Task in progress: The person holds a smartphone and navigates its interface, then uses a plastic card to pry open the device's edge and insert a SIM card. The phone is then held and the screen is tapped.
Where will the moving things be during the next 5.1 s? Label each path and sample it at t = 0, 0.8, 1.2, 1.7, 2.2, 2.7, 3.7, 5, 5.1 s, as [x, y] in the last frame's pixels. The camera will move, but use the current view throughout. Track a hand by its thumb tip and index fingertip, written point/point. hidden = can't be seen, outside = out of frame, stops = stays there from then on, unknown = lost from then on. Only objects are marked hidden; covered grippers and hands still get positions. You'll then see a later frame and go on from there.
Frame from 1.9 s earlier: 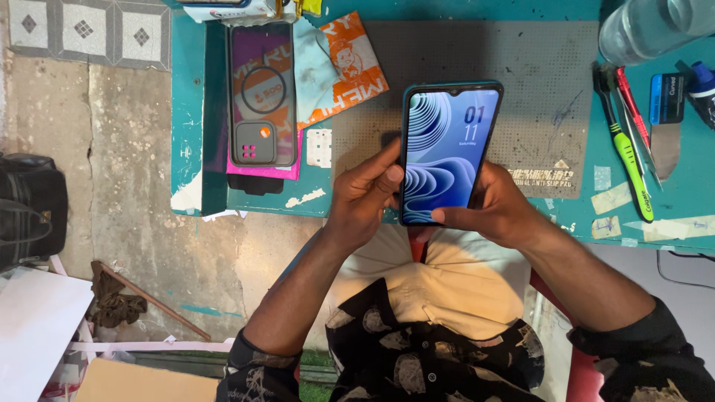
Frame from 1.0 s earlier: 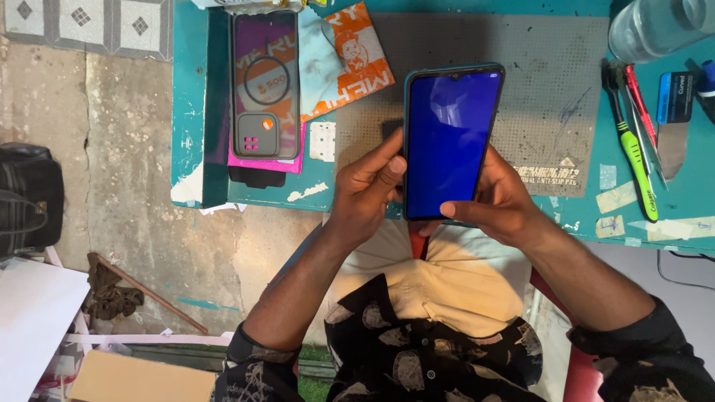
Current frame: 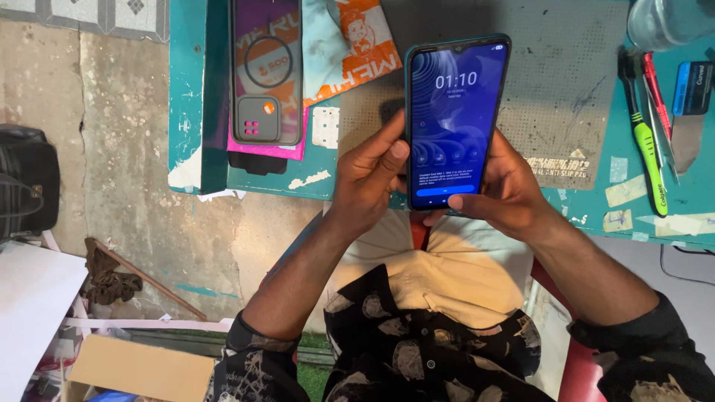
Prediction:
teal smartphone: [455, 122] [457, 122] [455, 122] [454, 123] [459, 145] [491, 125] [469, 128] [396, 132] [390, 140]
left hand: [400, 147]/[412, 110] [401, 147]/[413, 109] [400, 148]/[412, 110] [400, 148]/[414, 109] [428, 168]/[426, 105] [355, 141]/[431, 89] [473, 204]/[455, 74] [321, 113]/[421, 105] [323, 113]/[416, 107]
right hand: [450, 197]/[449, 116] [446, 194]/[452, 114] [444, 193]/[449, 115] [444, 194]/[448, 120] [488, 170]/[487, 112] [557, 163]/[569, 125] [570, 195]/[559, 114] [640, 140]/[654, 130] outside

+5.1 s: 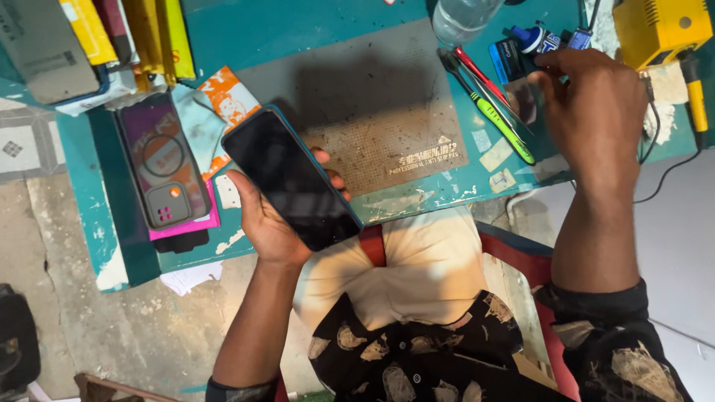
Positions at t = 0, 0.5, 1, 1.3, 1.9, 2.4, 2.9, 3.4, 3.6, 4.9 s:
teal smartphone: [292, 179] [292, 190] [299, 186] [292, 187] [291, 193] [291, 193] [292, 192] [291, 192] [292, 192] [303, 186]
metal pry card with blue and black handle: [516, 80] [513, 78] [494, 136] [481, 172] [454, 250] [453, 251] [447, 252] [443, 258] [444, 258] [401, 191]
left hand: [225, 176]/[301, 145] [229, 186]/[302, 167] [306, 195]/[320, 172] [307, 202]/[317, 182] [313, 214]/[320, 196] [315, 215]/[323, 194] [315, 215]/[324, 195] [317, 214]/[321, 193] [324, 215]/[326, 195] [329, 203]/[335, 186]
right hand: [531, 73]/[539, 63] [514, 90]/[520, 67] unknown

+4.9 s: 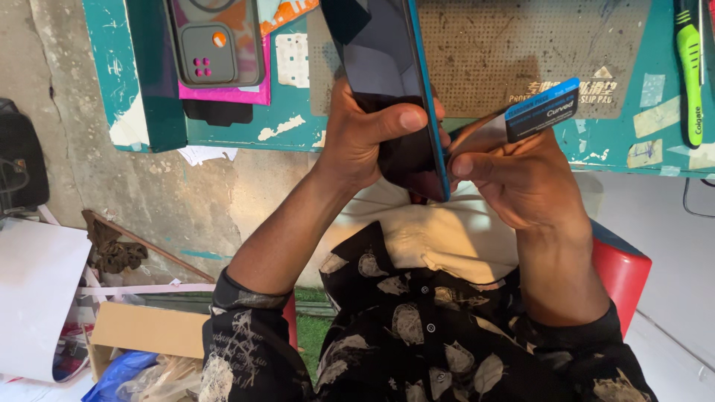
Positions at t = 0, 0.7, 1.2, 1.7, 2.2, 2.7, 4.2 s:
teal smartphone: [388, 80] [385, 74] [389, 68] [393, 67] [383, 45] [427, 6] [428, 8]
metal pry card with blue and black handle: [511, 125] [558, 151] [563, 172] [531, 115] [544, 18] outside outside
left hand: [420, 114]/[427, 93] [415, 100]/[422, 77] [428, 107]/[430, 85] [430, 102]/[434, 80] [420, 41]/[418, 10] [471, 8]/outside [476, 7]/outside
right hand: [463, 164]/[463, 155] [474, 159]/[487, 142] [474, 165]/[493, 151] [474, 152]/[473, 146] [507, 70]/[512, 27] [526, 77]/[514, 75] [544, 78]/[533, 85]

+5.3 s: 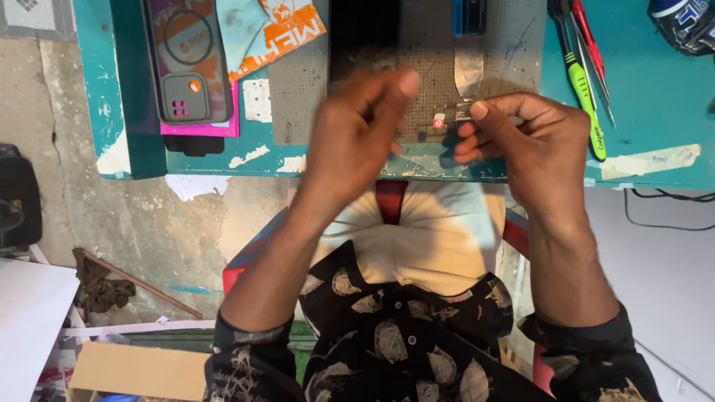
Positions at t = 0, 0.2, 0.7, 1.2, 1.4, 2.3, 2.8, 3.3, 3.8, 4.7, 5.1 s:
teal smartphone: [364, 47] [364, 47] [364, 47] [364, 47] [364, 47] [364, 47] [364, 47] [377, 53] [385, 70] [396, 78] [398, 81]
SIM tray with red and white SIM card: [450, 116] [445, 120] [442, 132] [442, 135] [444, 135] [445, 133] [457, 128] [460, 122] [444, 145] [441, 150] [443, 152]
left hand: [410, 93]/[399, 73] [432, 133]/[434, 117] [426, 132]/[438, 139] [423, 137]/[439, 125] [429, 136]/[442, 126] [438, 140]/[452, 135] [389, 81]/[347, 59] [412, 54]/[332, 10] [426, 56]/[366, 17] [436, 67]/[367, 17] [439, 69]/[363, 13]
right hand: [479, 104]/[472, 110] [468, 116]/[460, 120] [458, 128]/[451, 130] [457, 136]/[450, 137] [459, 136]/[452, 139] [470, 133]/[462, 136] [482, 124]/[473, 130] [485, 119]/[477, 125] [470, 141]/[465, 142] [464, 145]/[462, 154] [463, 149]/[465, 160]

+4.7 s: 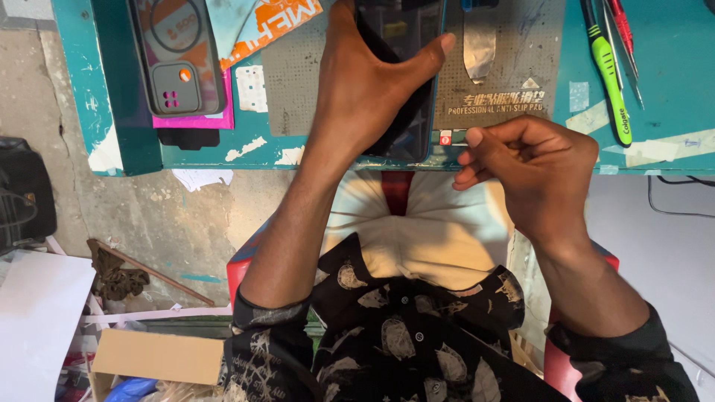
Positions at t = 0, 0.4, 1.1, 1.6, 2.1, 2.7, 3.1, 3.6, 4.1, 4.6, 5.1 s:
teal smartphone: [400, 60] [402, 63] [408, 64] [405, 60] [406, 59] [418, 64] [419, 62] [421, 64] [419, 62] [411, 57] [405, 56]
SIM tray with red and white SIM card: [449, 137] [451, 140] [451, 141] [452, 135] [453, 134] [459, 134] [461, 131] [460, 131] [462, 132] [461, 127] [456, 130]
left hand: [444, 46]/outside [447, 48]/outside [452, 48]/outside [450, 40]/outside [451, 39]/outside [461, 43]/outside [466, 41]/outside [463, 44]/[370, 2] [459, 44]/[369, 0] [454, 37]/outside [449, 33]/outside
right hand: [475, 132]/[473, 141] [473, 136]/[476, 148] [472, 136]/[475, 150] [476, 130]/[469, 135] [483, 125]/[473, 106] [465, 134]/[469, 114] [464, 132]/[465, 115] [465, 131]/[465, 118] [465, 132]/[469, 116] [482, 120]/[478, 104] [477, 125]/[473, 111]

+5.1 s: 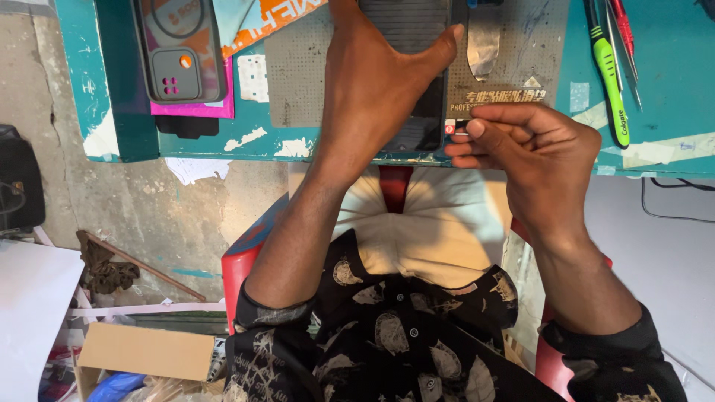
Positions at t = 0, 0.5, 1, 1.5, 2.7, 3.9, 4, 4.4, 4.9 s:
teal smartphone: [409, 51] [415, 53] [433, 68] [436, 65] [381, 124] [390, 87] [391, 85] [389, 83] [386, 79]
left hand: [454, 30]/outside [458, 36]/outside [485, 46]/outside [492, 54]/outside [333, 95]/[420, 109] [328, 79]/[375, 70] [326, 71]/[382, 69] [316, 50]/[417, 58] [315, 49]/[415, 53]
right hand: [477, 124]/[475, 109] [476, 126]/[474, 115] [470, 138]/[465, 125] [472, 131]/[456, 130] [378, 19]/[364, 17] [423, 159]/[438, 75] [421, 158]/[437, 72] [421, 169]/[432, 83] [413, 179]/[424, 79]

